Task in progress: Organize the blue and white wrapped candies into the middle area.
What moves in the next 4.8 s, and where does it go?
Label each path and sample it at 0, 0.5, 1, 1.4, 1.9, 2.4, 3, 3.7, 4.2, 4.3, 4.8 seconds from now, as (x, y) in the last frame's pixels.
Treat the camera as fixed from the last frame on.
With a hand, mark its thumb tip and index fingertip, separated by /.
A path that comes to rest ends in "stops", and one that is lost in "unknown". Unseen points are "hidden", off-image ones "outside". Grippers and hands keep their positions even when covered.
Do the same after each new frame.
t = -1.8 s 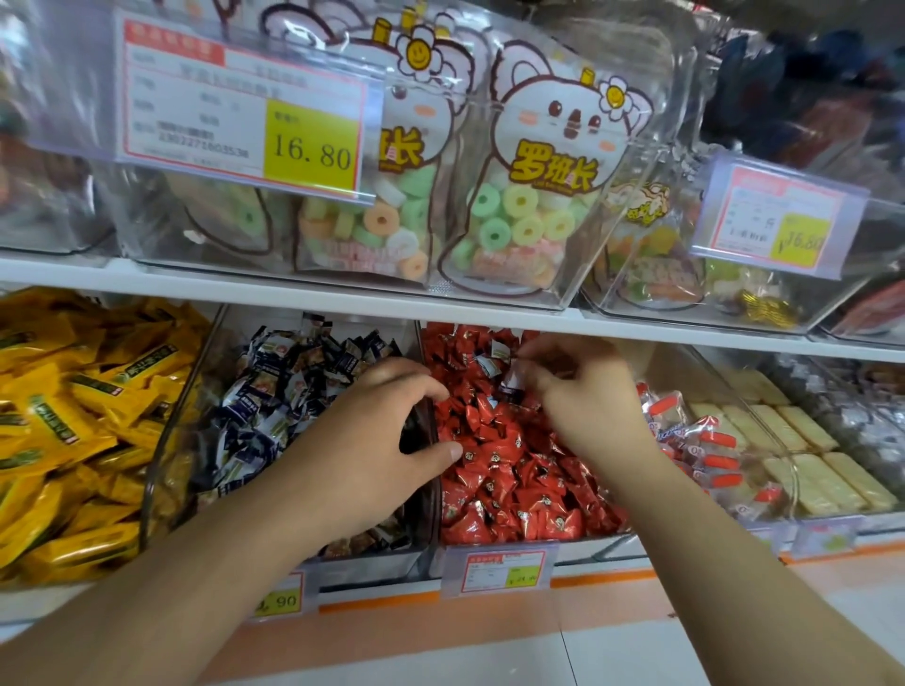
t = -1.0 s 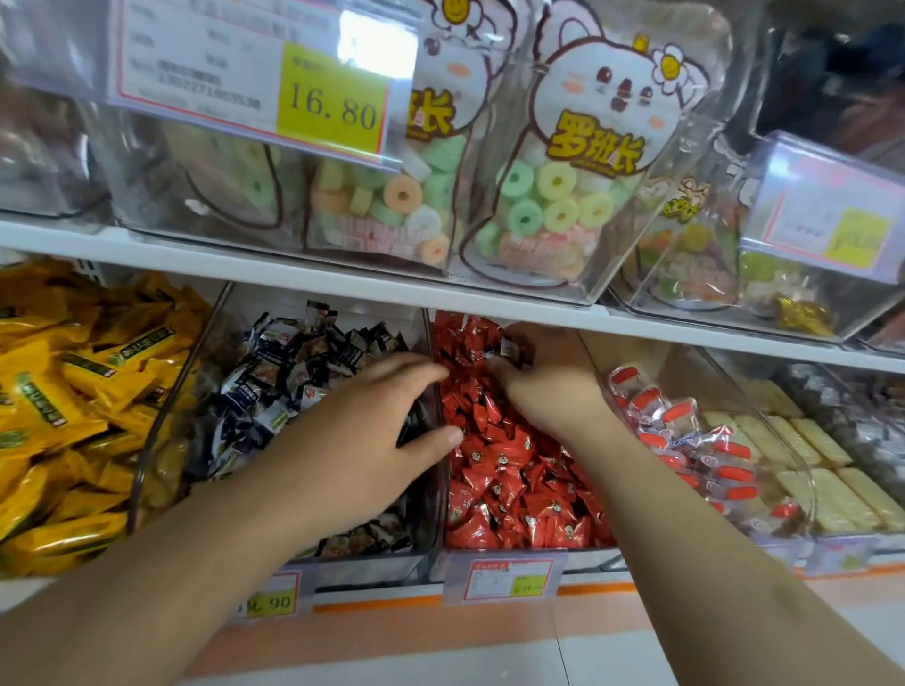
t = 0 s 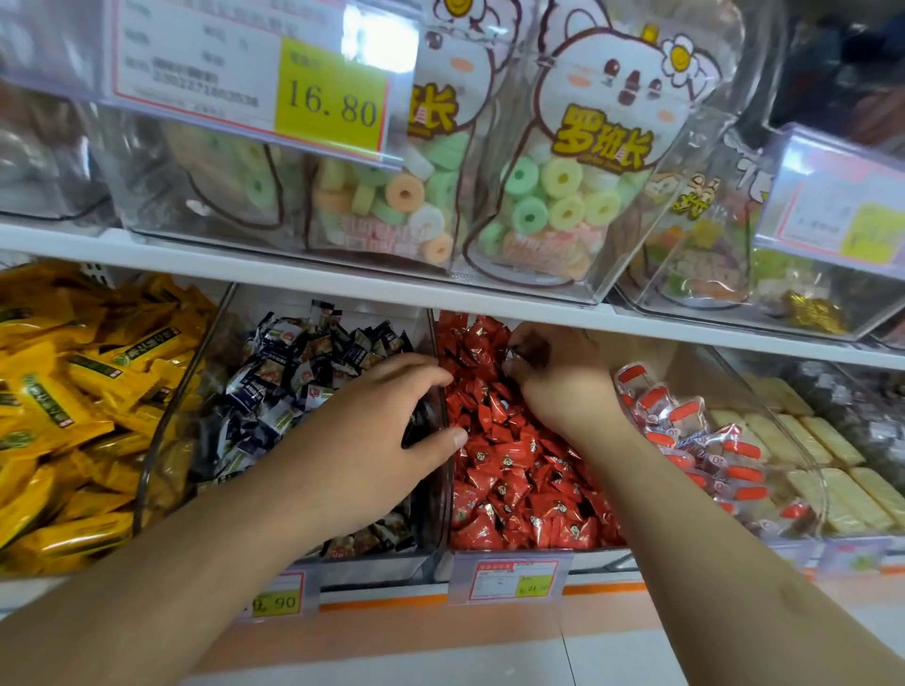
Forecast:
blue and white wrapped candy: (515, 354) (450, 393) (402, 398) hidden hidden hidden hidden hidden hidden hidden hidden
blue and white wrapped candy: hidden hidden hidden hidden (499, 417) (499, 417) (499, 411) (504, 406) (428, 383) (397, 386) hidden
left hand: (471, 424)/(461, 360) (438, 419)/(444, 384) (429, 407)/(432, 354) (475, 424)/(471, 365) (472, 426)/(468, 370) (474, 426)/(470, 370) (472, 425)/(470, 370) (471, 426)/(471, 373) (435, 396)/(437, 355) (410, 393)/(407, 341) (490, 442)/(476, 368)
right hand: (510, 364)/(515, 349) (444, 410)/(450, 383) (518, 401)/(511, 366) (505, 434)/(495, 387) (525, 415)/(510, 390) (530, 397)/(518, 402) (492, 419)/(491, 399) (512, 405)/(509, 402) (511, 375)/(500, 366) (548, 379)/(536, 374) (501, 402)/(510, 382)

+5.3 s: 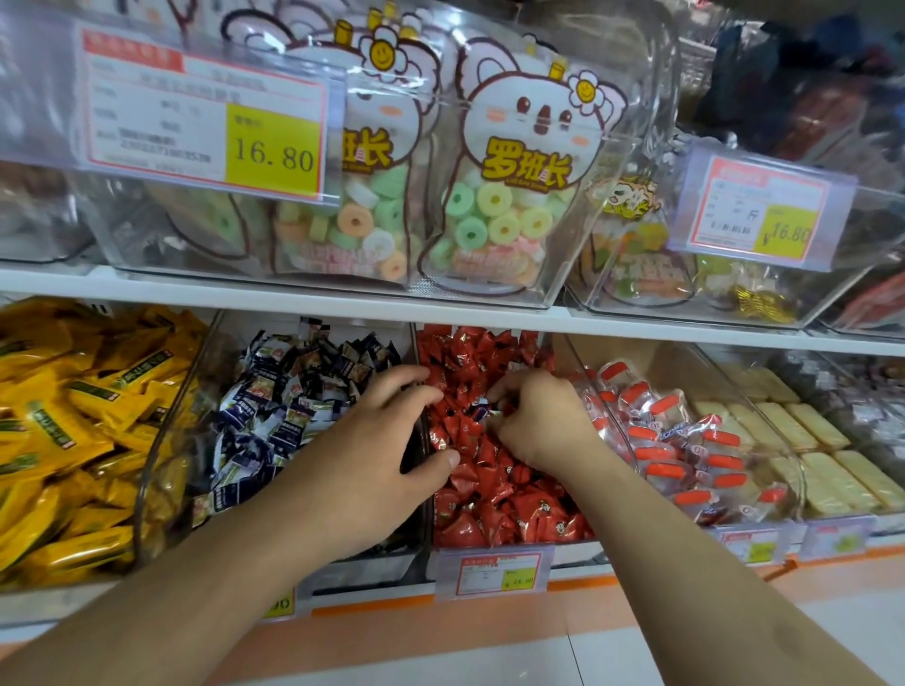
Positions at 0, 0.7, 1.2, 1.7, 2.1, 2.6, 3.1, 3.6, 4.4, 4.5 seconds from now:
blue and white wrapped candy: (482, 410) (489, 406) (453, 397) (384, 414) hidden hidden hidden hidden hidden hidden
blue and white wrapped candy: hidden hidden hidden hidden hidden (478, 383) (388, 394) hidden hidden hidden
left hand: (462, 446)/(449, 377) (463, 447)/(450, 386) (461, 403)/(458, 374) (376, 397)/(380, 346) (449, 440)/(444, 382) (448, 429)/(439, 369) (402, 402)/(390, 349) (547, 457)/(566, 393) (512, 476)/(512, 428) (530, 470)/(526, 421)
right hand: (487, 421)/(490, 403) (501, 402)/(508, 400) (468, 390)/(475, 389) (504, 369)/(486, 358) (478, 395)/(483, 380) (506, 376)/(500, 375) (578, 382)/(552, 375) (606, 408)/(577, 391) (633, 424)/(611, 411) (636, 424)/(611, 411)

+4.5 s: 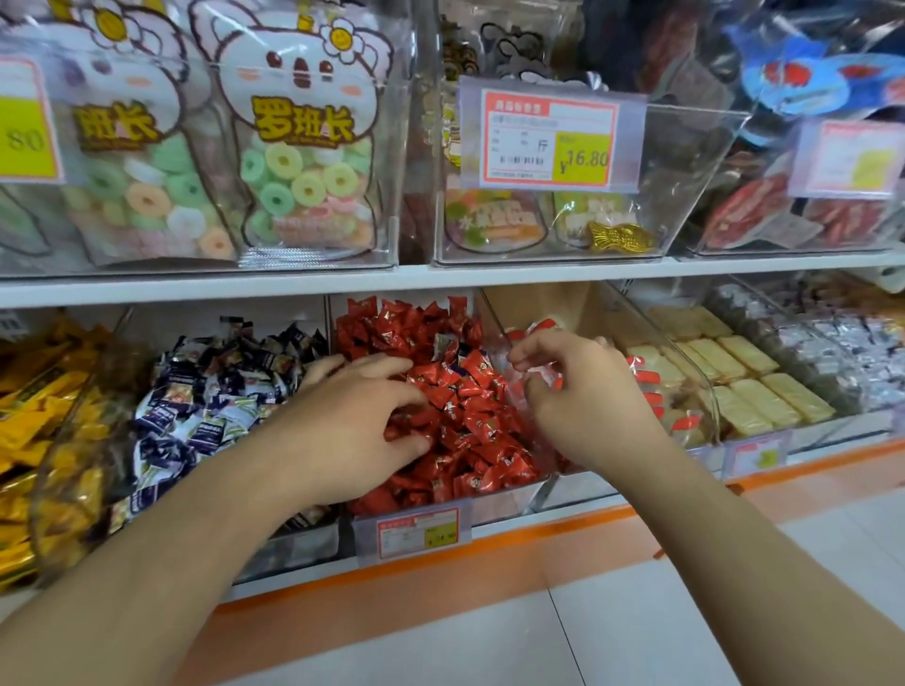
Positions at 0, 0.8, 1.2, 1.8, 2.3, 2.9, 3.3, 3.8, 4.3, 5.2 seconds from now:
blue and white wrapped candy: hidden (468, 370) (478, 370) (449, 349) hidden hidden hidden hidden hidden hidden
blue and white wrapped candy: hidden hidden hidden (468, 377) (468, 377) (452, 384) (451, 370) (303, 386) hidden hidden
blue and white wrapped candy: hidden hidden hidden hidden hidden hidden hidden (463, 369) (473, 366) (354, 340)
left hand: (436, 430)/(438, 386) (444, 423)/(451, 398) (479, 374)/(482, 346) (457, 346)/(457, 338) (358, 391)/(358, 343) (379, 406)/(366, 364) (377, 394)/(371, 351) (297, 375)/(298, 341) (454, 367)/(455, 346) (364, 347)/(356, 333)
right hand: (538, 373)/(513, 364) (531, 375)/(512, 359) (535, 378)/(511, 357) (530, 372)/(506, 358) (484, 372)/(468, 350) (452, 387)/(429, 375) (461, 350)/(434, 345) (470, 337)/(449, 333) (527, 381)/(509, 349) (520, 384)/(501, 354)

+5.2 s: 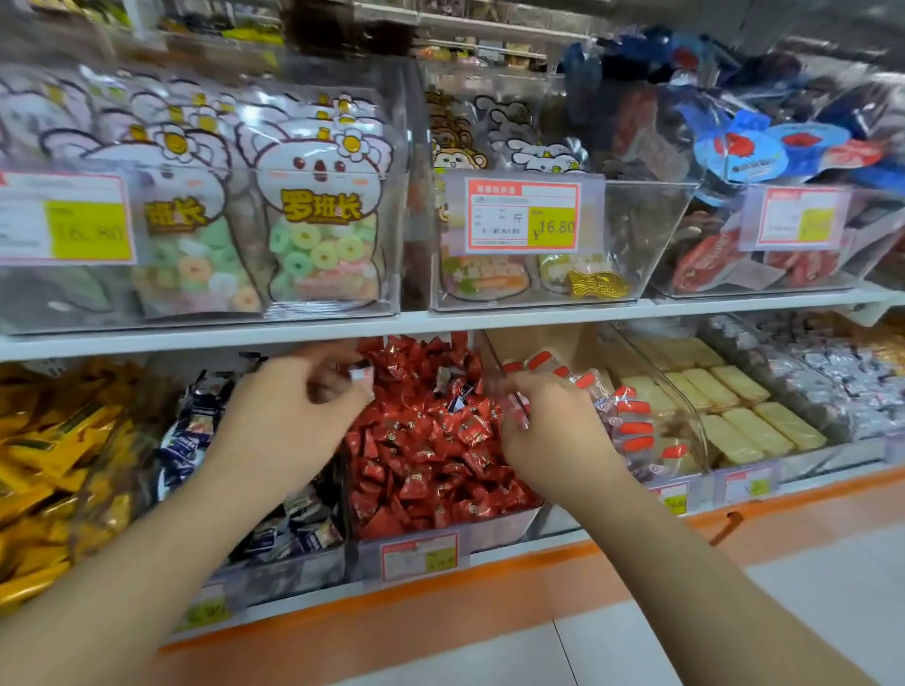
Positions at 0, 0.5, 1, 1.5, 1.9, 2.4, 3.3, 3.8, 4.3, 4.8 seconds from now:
blue and white wrapped candy: (458, 399) (458, 399) (461, 390) (299, 382) hidden hidden hidden hidden hidden hidden
blue and white wrapped candy: (445, 378) (445, 378) (445, 378) (445, 378) (445, 378) (429, 397) hidden hidden hidden hidden
blue and white wrapped candy: hidden hidden hidden hidden hidden hidden hidden (463, 383) (461, 391) (399, 382)
left hand: (369, 383)/(362, 370) (422, 392)/(422, 381) (455, 392)/(452, 401) (306, 387)/(297, 385) (363, 417)/(352, 374) (356, 416)/(349, 376) (318, 390)/(325, 364) (455, 376)/(454, 362) (468, 403)/(467, 384) (401, 355)/(384, 366)
right hand: (514, 416)/(497, 387) (508, 408)/(492, 389) (514, 409)/(495, 382) (513, 426)/(500, 404) (451, 382)/(436, 356) (452, 394)/(436, 389) (499, 397)/(478, 383) (526, 419)/(509, 400) (522, 414)/(510, 385) (519, 417)/(511, 389)

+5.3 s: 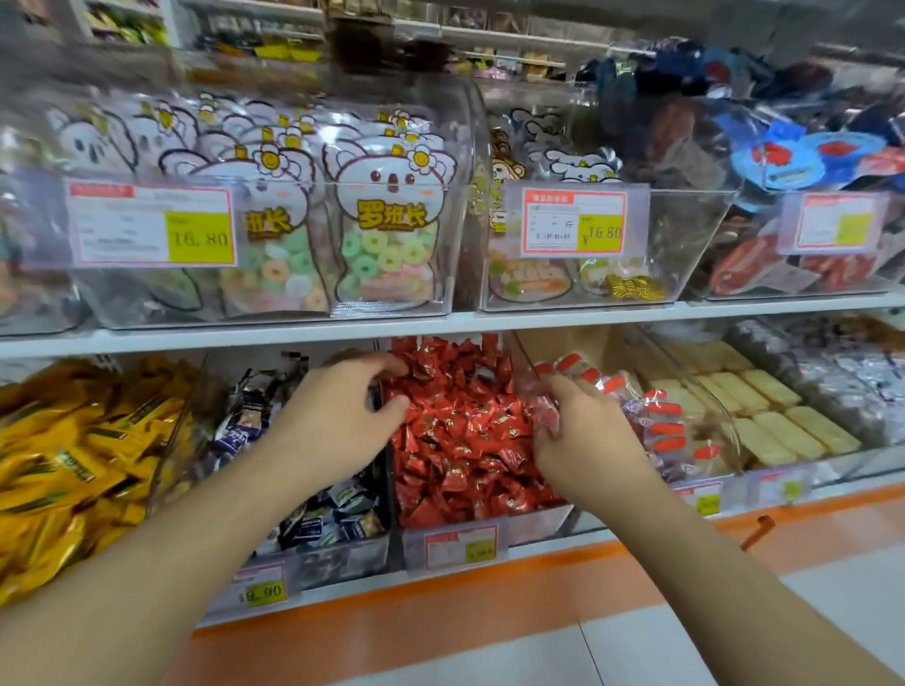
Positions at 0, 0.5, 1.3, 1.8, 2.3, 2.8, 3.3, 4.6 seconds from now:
red wrapped candy: hidden hidden hidden hidden (507, 454) (454, 387) hidden hidden
left hand: (409, 391)/(410, 366) (494, 368)/(486, 355) (471, 392)/(463, 385) (438, 440)/(436, 388) (516, 467)/(526, 429) (467, 391)/(471, 373) (533, 454)/(540, 396) (492, 421)/(506, 412)
right hand: (547, 424)/(531, 381) (551, 408)/(539, 378) (548, 419)/(539, 384) (536, 424)/(529, 381) (541, 393)/(536, 393) (549, 400)/(540, 399) (560, 405)/(540, 393) (552, 410)/(531, 387)

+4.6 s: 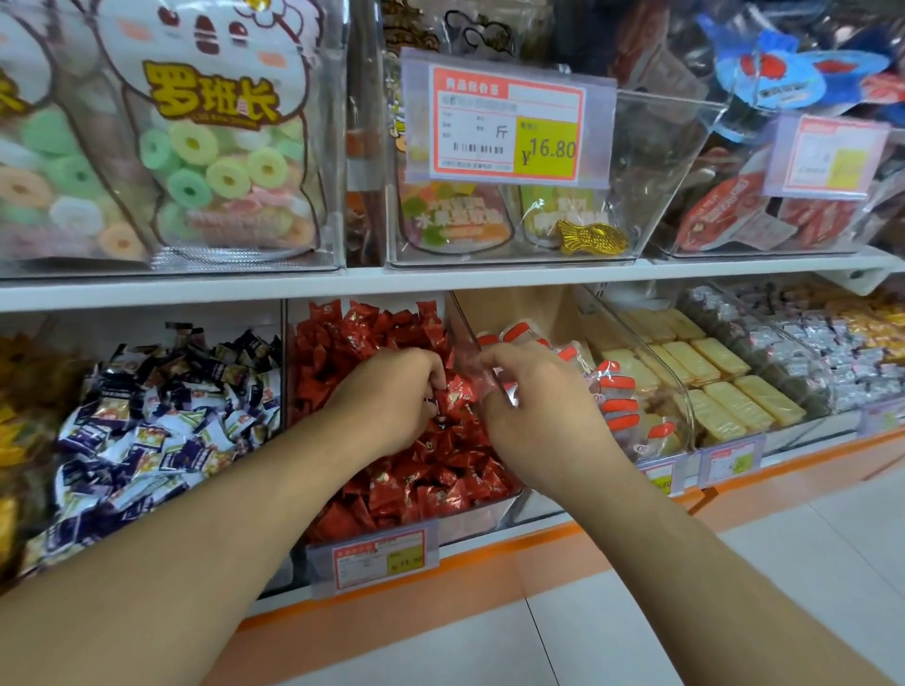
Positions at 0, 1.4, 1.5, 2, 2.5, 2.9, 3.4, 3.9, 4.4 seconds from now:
blue and white wrapped candy: hidden hidden hidden (410, 403) (410, 396) (413, 394) (404, 368) hidden hidden
left hand: (427, 401)/(442, 391) (433, 407)/(446, 373) (438, 437)/(444, 388) (391, 419)/(397, 416) (418, 393)/(401, 401) (421, 399)/(401, 401) (390, 343)/(394, 350) (282, 418)/(299, 376) (373, 433)/(388, 390)
right hand: (493, 389)/(469, 363) (492, 398)/(461, 386) (490, 395)/(461, 376) (493, 396)/(468, 371) (492, 393)/(465, 367) (487, 396)/(462, 371) (490, 396)/(462, 363) (433, 410)/(423, 371) (408, 445)/(378, 397)

